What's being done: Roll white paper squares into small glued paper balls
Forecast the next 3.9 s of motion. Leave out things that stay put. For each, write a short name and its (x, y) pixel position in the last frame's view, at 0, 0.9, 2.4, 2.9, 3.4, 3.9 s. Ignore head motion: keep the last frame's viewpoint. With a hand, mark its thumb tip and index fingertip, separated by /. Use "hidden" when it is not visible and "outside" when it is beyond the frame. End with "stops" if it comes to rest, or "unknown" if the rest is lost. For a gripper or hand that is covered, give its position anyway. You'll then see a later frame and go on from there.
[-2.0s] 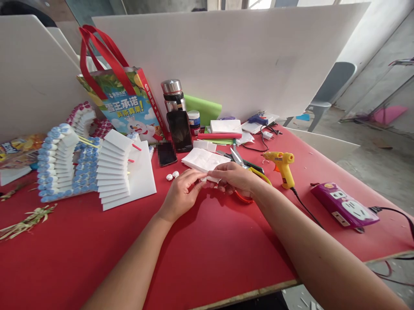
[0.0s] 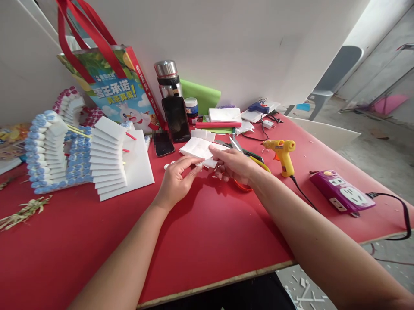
right hand: (208, 145)/(211, 163) (205, 166)/(210, 169) (202, 169)/(211, 171) (207, 169)/(210, 170) (206, 167)/(206, 170) (201, 158)/(207, 166)

